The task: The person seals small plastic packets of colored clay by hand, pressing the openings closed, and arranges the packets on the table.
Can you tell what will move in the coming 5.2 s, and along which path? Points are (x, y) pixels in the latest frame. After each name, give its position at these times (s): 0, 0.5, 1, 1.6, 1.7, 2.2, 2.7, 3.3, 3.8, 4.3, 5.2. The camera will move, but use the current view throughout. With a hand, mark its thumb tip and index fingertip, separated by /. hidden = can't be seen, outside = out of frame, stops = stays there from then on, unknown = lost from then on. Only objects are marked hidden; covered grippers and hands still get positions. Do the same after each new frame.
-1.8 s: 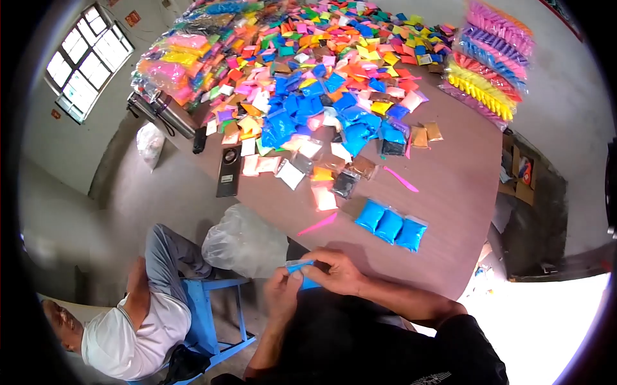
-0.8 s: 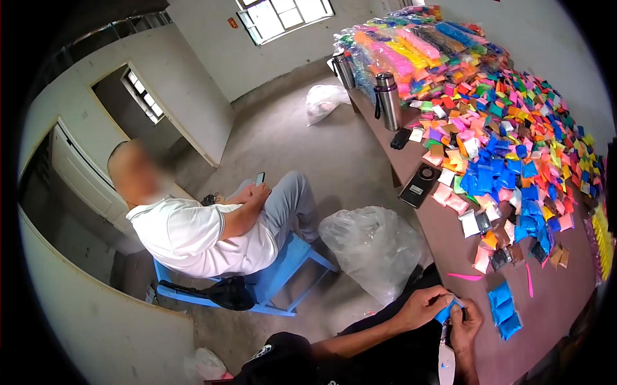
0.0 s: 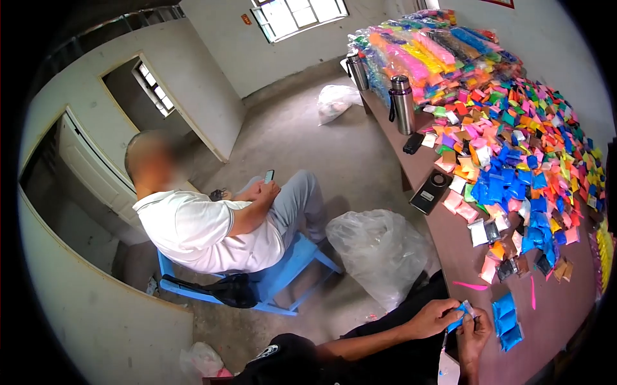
left hand: (460, 314)/(459, 310) (460, 316)/(457, 313) (461, 319)/(459, 317) (462, 320)/(462, 319) (461, 323)/(461, 320) (461, 327)/(462, 323) (462, 328)/(461, 321) (459, 322)/(457, 320) (460, 320)/(458, 319) (462, 316)/(461, 316) (464, 316)/(461, 317)

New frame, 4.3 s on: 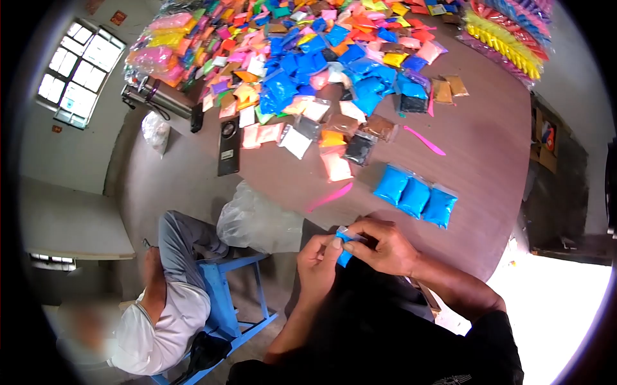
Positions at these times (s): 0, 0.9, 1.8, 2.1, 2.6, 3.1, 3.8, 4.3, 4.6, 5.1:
blue clay packet: (344, 246) (343, 248) (349, 240) (347, 239) (353, 236) (366, 243) (374, 235) (376, 233) (377, 232) (370, 240)
left hand: (339, 243)/(341, 241) (337, 243)/(340, 243) (343, 242)/(348, 246) (341, 243)/(344, 243) (345, 236)/(348, 233) (359, 238)/(359, 238) (367, 232)/(365, 230) (367, 236)/(366, 233) (370, 239)/(370, 231) (361, 228)/(358, 232)
right hand: (350, 246)/(349, 234) (352, 244)/(351, 233) (356, 242)/(354, 228) (354, 241)/(353, 226) (356, 239)/(355, 226) (371, 244)/(373, 238) (383, 236)/(380, 230) (385, 235)/(383, 229) (381, 236)/(380, 226) (385, 243)/(383, 229)

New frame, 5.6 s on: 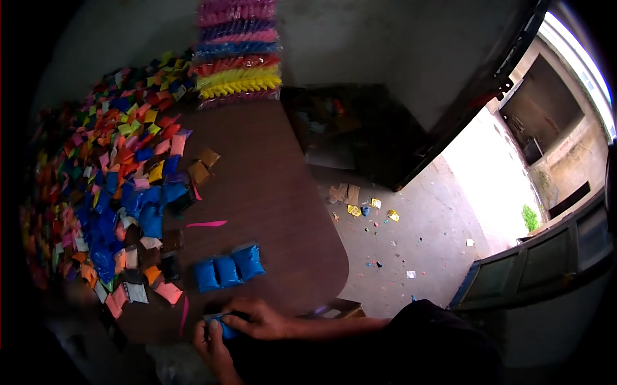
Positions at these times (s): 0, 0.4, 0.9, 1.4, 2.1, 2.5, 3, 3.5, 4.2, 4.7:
left hand: (211, 320)/(216, 323) (217, 322)/(216, 319) (221, 323)/(217, 317) (220, 323)/(216, 317) (219, 325)/(214, 319) (221, 325)/(216, 322) (223, 325)/(215, 320) (212, 325)/(214, 322) stops

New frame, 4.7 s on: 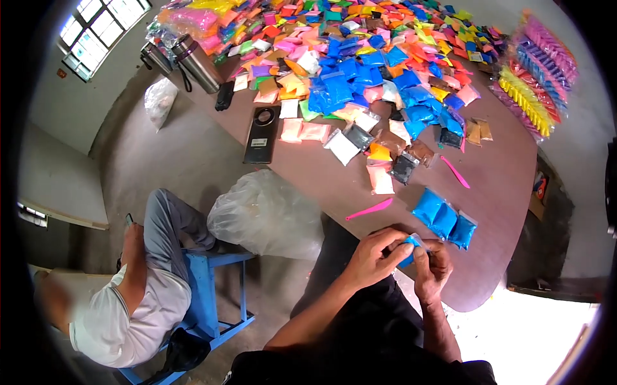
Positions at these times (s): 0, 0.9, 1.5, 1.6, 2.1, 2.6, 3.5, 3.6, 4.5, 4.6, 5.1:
blue clay packet: (410, 250) (408, 250) (408, 247) (407, 248) (408, 247) (407, 236) (425, 222) (428, 216) (429, 207) stops
blue clay packet: (428, 206) (428, 206) (428, 206) (428, 206) (428, 206) (428, 206) (438, 193) (442, 188) stops
blue clay packet: (444, 220) (444, 220) (444, 220) (444, 220) (444, 220) (444, 220) (451, 209) (454, 203) stops
blue clay packet: (463, 231) (463, 231) (463, 231) (463, 231) (463, 231) (463, 231) (469, 219) (472, 215) stops
left hand: (411, 248)/(407, 242) (415, 247)/(410, 245) (412, 247)/(407, 243) (410, 247)/(405, 243) (410, 248)/(407, 242) (410, 230)/(403, 225) (434, 214)/(441, 196) (438, 207)/(445, 188) (437, 218)/(438, 196) (440, 219)/(438, 196) (432, 128)/(429, 112)
right hand: (419, 250)/(418, 247) (419, 250)/(419, 245) (419, 249)/(420, 243) (417, 250)/(418, 243) (417, 251)/(418, 243) (446, 253)/(451, 247) (456, 225)/(453, 209) (459, 220)/(457, 202) (486, 210)/(489, 198) (492, 210)/(492, 198) (508, 207)/(499, 200)

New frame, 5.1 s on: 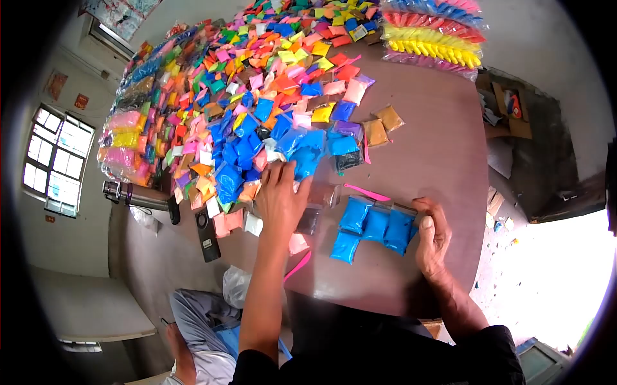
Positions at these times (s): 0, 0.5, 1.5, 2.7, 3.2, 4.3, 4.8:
blue clay packet: (306, 165) (316, 214) (333, 294) (304, 279) (304, 274) (307, 279) (305, 285)
left hand: (305, 176)/(293, 164) (299, 235)/(297, 220) (305, 305)/(308, 303) (294, 298)/(296, 294) (295, 289)/(298, 287) (289, 286)/(292, 280) (290, 290)/(292, 282)
right hand: (425, 217)/(418, 207) (423, 226)/(421, 212) (319, 300)/(317, 294) (295, 278)/(290, 279) (294, 274)/(286, 269) (301, 278)/(296, 274) (298, 281)/(291, 277)

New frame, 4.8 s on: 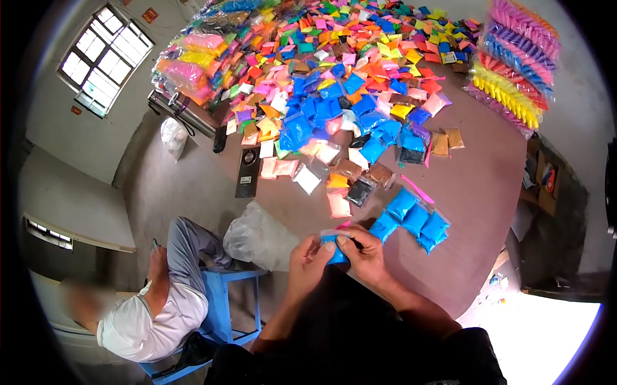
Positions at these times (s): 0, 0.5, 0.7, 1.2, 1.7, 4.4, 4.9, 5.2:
blue clay packet: (335, 248) (334, 246) (332, 245) (330, 246) (350, 268) (364, 273) (378, 267) (379, 265)
left hand: (331, 244)/(334, 238) (333, 248)/(333, 246) (331, 250)/(331, 246) (325, 254)/(326, 250) (345, 266)/(346, 263) (333, 285)/(336, 259) (376, 267)/(375, 263) (377, 269)/(373, 266)
right hand: (340, 240)/(334, 233) (338, 241)/(334, 235) (338, 241)/(334, 233) (333, 242)/(331, 234) (355, 267)/(353, 259) (383, 270)/(383, 265) (386, 268)/(383, 265) (391, 264)/(387, 263)

